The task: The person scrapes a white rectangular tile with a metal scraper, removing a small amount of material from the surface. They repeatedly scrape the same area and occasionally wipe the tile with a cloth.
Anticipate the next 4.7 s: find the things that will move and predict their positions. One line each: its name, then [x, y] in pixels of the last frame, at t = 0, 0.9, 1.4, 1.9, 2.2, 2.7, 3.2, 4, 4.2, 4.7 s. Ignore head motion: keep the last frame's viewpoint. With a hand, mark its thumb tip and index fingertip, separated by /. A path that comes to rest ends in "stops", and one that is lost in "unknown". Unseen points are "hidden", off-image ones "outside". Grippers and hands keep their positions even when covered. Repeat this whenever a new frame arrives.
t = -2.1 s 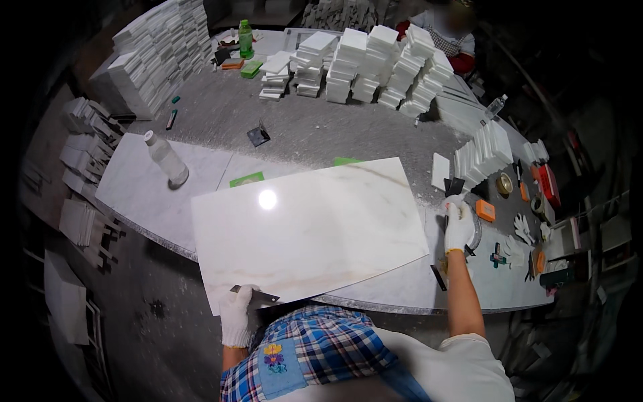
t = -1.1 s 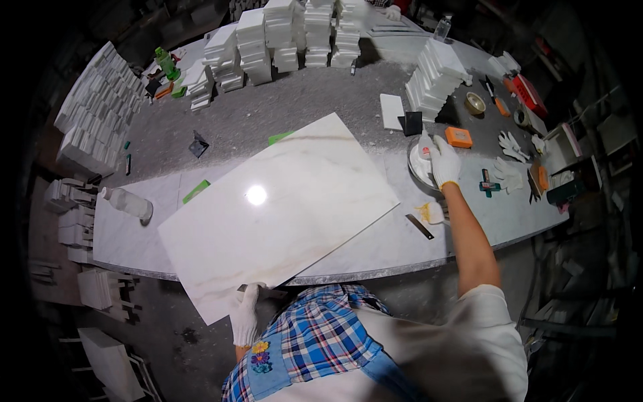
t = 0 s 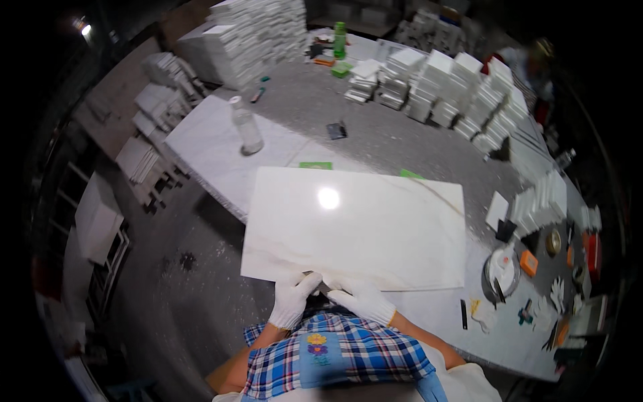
metal scraper blade: [320, 282] [310, 236] [314, 217] [312, 218] [275, 211] [269, 205] [267, 206] [270, 212] [269, 206] [264, 207]
left hand: [315, 275]/[318, 283] [274, 247]/[273, 246] [299, 243]/[279, 216] [249, 224]/[227, 212] [263, 241]/[252, 237] [264, 240]/[256, 243] stops
right hand: [332, 294]/[329, 290] [314, 248]/[315, 245] [318, 229]/[317, 234] [316, 226]/[318, 230] [286, 216]/[288, 209] [279, 211]/[273, 200] [273, 216]/[271, 200] [277, 222]/[271, 206] [278, 216]/[271, 201] [272, 212]/[267, 202]

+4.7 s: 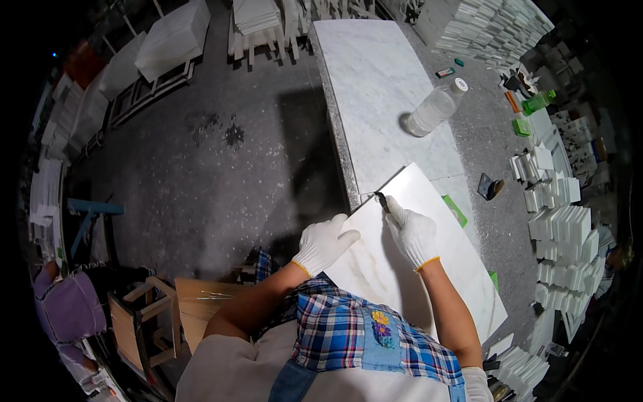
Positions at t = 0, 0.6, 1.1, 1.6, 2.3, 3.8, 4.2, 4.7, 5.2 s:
metal scraper blade: [383, 202] [386, 206] [416, 221] [411, 248] [398, 286] [400, 378] [398, 381] [396, 384] [395, 385]
dark metal blade: hidden hidden hidden hidden [419, 395] [419, 395] [419, 394] outside [394, 398]
right hand: [387, 214]/[390, 200] [397, 219]/[395, 201] [416, 236]/[424, 220] [409, 264]/[415, 248] [389, 305]/[407, 283] outside/[432, 400] [407, 395]/[413, 394] outside [387, 397]/[393, 394]

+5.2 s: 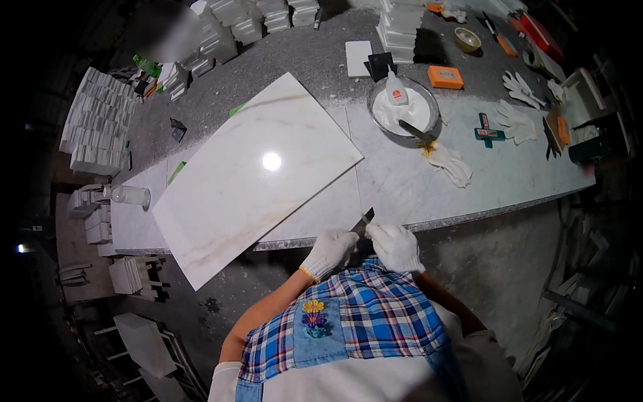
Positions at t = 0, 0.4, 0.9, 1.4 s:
left hand: [355, 233]/[353, 249] [355, 234]/[354, 248] [354, 232]/[353, 246] [340, 232]/[335, 232]
right hand: [378, 236]/[373, 227] [379, 233]/[375, 224] [380, 234]/[375, 223] [391, 223]/[387, 212]

